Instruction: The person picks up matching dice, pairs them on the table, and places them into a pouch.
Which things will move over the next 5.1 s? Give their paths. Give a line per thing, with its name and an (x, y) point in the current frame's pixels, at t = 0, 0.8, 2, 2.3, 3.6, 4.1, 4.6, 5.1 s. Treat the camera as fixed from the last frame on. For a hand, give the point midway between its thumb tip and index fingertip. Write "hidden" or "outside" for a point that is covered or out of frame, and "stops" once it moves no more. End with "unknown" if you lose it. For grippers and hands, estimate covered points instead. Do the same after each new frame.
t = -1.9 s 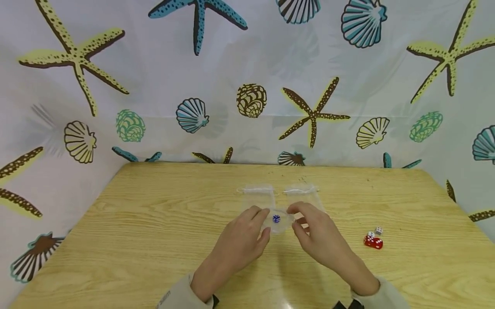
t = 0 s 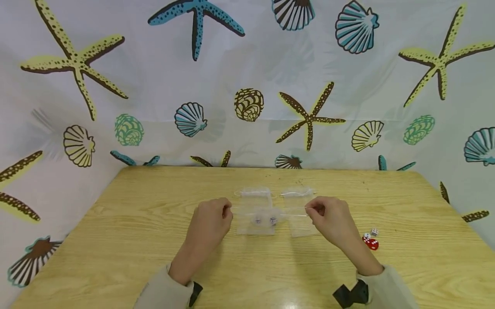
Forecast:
sheer drawstring pouch with blue dice: (266, 218) (267, 209) (195, 213) (198, 208) (207, 203) stops
left hand: (220, 202) (212, 190) (148, 177) (158, 176) (182, 192) (210, 196) (227, 204) (236, 212)
right hand: (288, 203) (292, 190) (229, 182) (231, 177) (237, 194) (266, 198) (296, 208) (328, 218)

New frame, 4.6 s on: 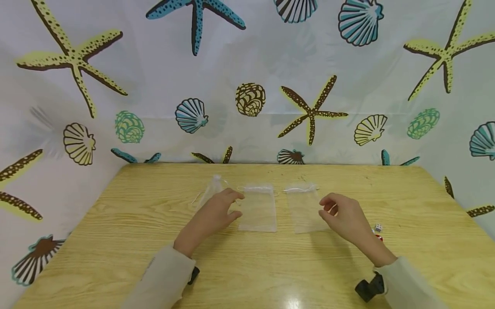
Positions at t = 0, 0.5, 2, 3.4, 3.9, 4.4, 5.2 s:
red die: (380, 239) hidden (378, 240) (369, 229) (323, 231) (291, 235) (266, 258)
left hand: (230, 201) (239, 209) (237, 213) (238, 216) (239, 212) stops
right hand: (300, 203) (332, 213) (350, 234) (341, 225) (301, 226) (273, 231) (252, 251)

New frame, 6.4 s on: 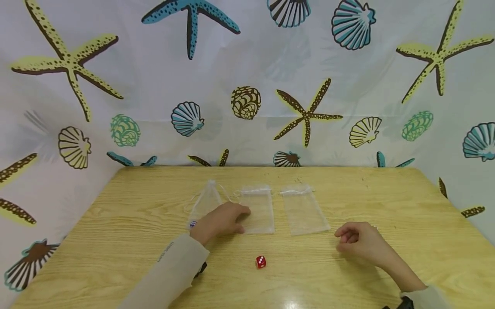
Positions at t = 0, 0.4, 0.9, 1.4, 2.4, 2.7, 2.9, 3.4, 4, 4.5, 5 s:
sheer white drawstring pouch: (258, 210) (258, 210) (258, 210) (258, 210) (258, 210) (258, 210) (258, 210) (258, 210) (259, 218) (259, 223) (260, 212)
red die: (361, 240) (361, 240) (360, 240) (360, 239) (305, 245) (285, 254) (278, 258) (270, 264) stops
right hand: (313, 233) (340, 231) (336, 233) (335, 233) (286, 237) (270, 246) (263, 250) (256, 257) (262, 251) (267, 238) (272, 218)

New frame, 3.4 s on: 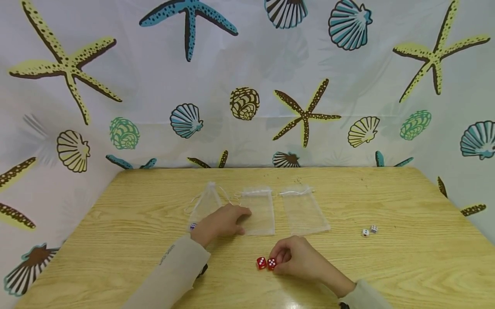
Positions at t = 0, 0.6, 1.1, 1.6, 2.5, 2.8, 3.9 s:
sheer white drawstring pouch: (258, 212) (260, 218) (260, 223) (260, 212) (271, 215) (278, 218) (283, 216)
left hand: (236, 216) (236, 220) (236, 218) (239, 208) (246, 214) (250, 216) (251, 209)
right hand: (258, 256) (263, 251) (268, 237) (273, 218) (270, 203) (269, 204) (280, 197)

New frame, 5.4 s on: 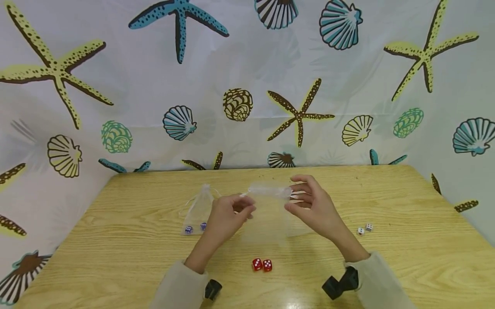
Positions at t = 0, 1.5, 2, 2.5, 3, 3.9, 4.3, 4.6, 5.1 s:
red die: (268, 265) (268, 265) (268, 265) (268, 265) (268, 265) (268, 265) (267, 265) (267, 264) (271, 251)
right hand: (270, 189) (266, 196) (259, 201) (261, 201) (261, 202) (253, 244) (250, 256) (251, 257) (255, 244)

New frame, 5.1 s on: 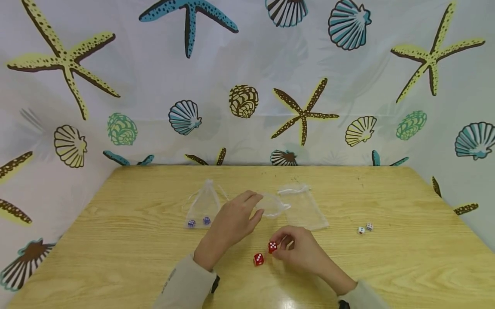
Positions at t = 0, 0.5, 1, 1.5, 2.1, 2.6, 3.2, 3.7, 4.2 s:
red die: (273, 246) (279, 216) (277, 205) (277, 208) (277, 215) (270, 210) stops
right hand: (257, 239) (262, 211) (260, 200) (261, 202) (263, 201) (263, 200) (269, 204) (261, 225) (249, 239)

